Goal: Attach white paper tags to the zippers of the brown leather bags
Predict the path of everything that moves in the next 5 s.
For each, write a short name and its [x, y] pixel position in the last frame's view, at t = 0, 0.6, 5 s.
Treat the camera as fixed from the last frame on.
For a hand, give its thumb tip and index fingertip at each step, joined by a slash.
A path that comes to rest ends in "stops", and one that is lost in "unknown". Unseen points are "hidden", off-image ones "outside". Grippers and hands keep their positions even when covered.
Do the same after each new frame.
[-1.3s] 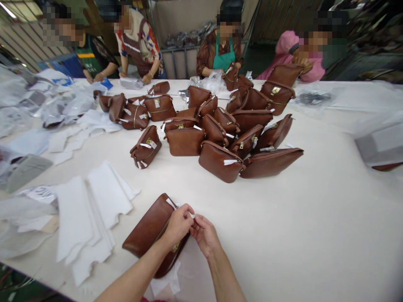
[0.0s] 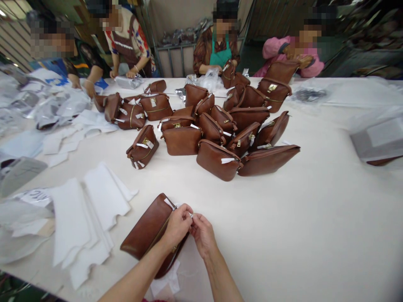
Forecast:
brown leather bag: [152, 234] [151, 233] [120, 135]
left hand: [190, 220]/[192, 216] [190, 217]/[192, 213] [103, 116]/[103, 115]

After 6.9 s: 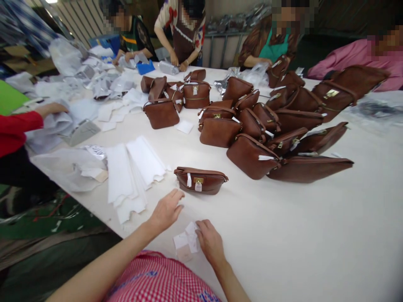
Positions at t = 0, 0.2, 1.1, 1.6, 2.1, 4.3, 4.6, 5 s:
white paper tag with string: [183, 247] [183, 249] [166, 242] [193, 254] [222, 240] hidden hidden hidden
left hand: [179, 206]/[184, 199] [176, 241]/[179, 232] [162, 238]/[156, 233] [186, 252]/[182, 247] [218, 233]/[212, 237] [224, 178]/[227, 181] [225, 177]/[229, 180] [226, 178]/[231, 181]
right hand: [200, 231]/[195, 225] [196, 229]/[194, 223] [199, 231]/[193, 226] [207, 219]/[199, 220] [249, 203]/[236, 201] [232, 179]/[227, 185] [229, 180]/[229, 183] [228, 181]/[230, 184]

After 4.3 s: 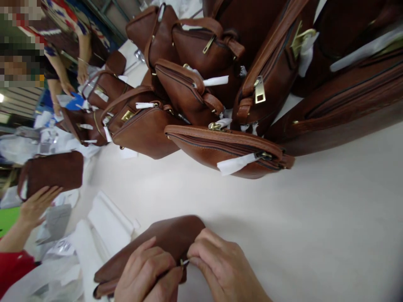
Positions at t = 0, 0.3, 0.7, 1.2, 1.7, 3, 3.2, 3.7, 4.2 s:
brown leather bag: [154, 250] [152, 252] [151, 255] [151, 254] [151, 259] stops
left hand: [171, 272]/[179, 277] [170, 273]/[180, 279] [169, 281]/[180, 289] outside/[176, 294] [157, 272]/[167, 285] [152, 290]/outside [152, 290]/outside [150, 299]/outside [150, 298]/outside
right hand: [193, 252]/[192, 271] [189, 259]/[188, 274] [184, 273]/[194, 272] [179, 272]/[191, 274] [182, 273]/[183, 275] [191, 277]/[188, 285] [187, 282]/[189, 277] [206, 277]/[203, 297] [202, 279]/outside

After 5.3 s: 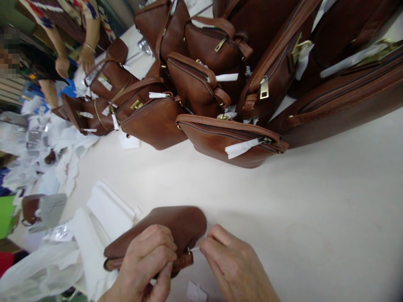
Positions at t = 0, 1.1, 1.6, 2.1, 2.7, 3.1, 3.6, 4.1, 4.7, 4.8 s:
brown leather bag: [157, 237] [156, 241] [145, 249] [135, 264] [119, 301] outside outside outside outside outside
left hand: [165, 259]/[181, 264] [190, 284]/[192, 275] [185, 272]/[179, 263] [173, 281]/[176, 268] [192, 285]/[192, 291] outside outside outside outside outside
right hand: [207, 247]/[206, 266] [207, 268]/[199, 264] [192, 248]/[187, 262] [180, 256]/[185, 265] [205, 274]/[209, 276] outside outside/[192, 298] outside outside outside

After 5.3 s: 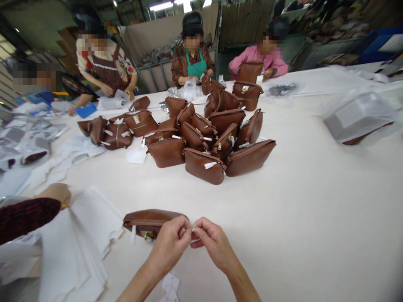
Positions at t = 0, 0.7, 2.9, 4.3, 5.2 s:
brown leather bag: [154, 226] [154, 226] [103, 179] [113, 158] [113, 158]
brown leather bag: [166, 152] [166, 152] [166, 152] [155, 209] [163, 231]
left hand: [189, 229]/[187, 237] [188, 229]/[186, 237] [78, 165]/[81, 168] [129, 215]/[133, 216] outside
right hand: [193, 226]/[194, 235] [193, 227]/[194, 235] [205, 142]/[209, 127] unknown

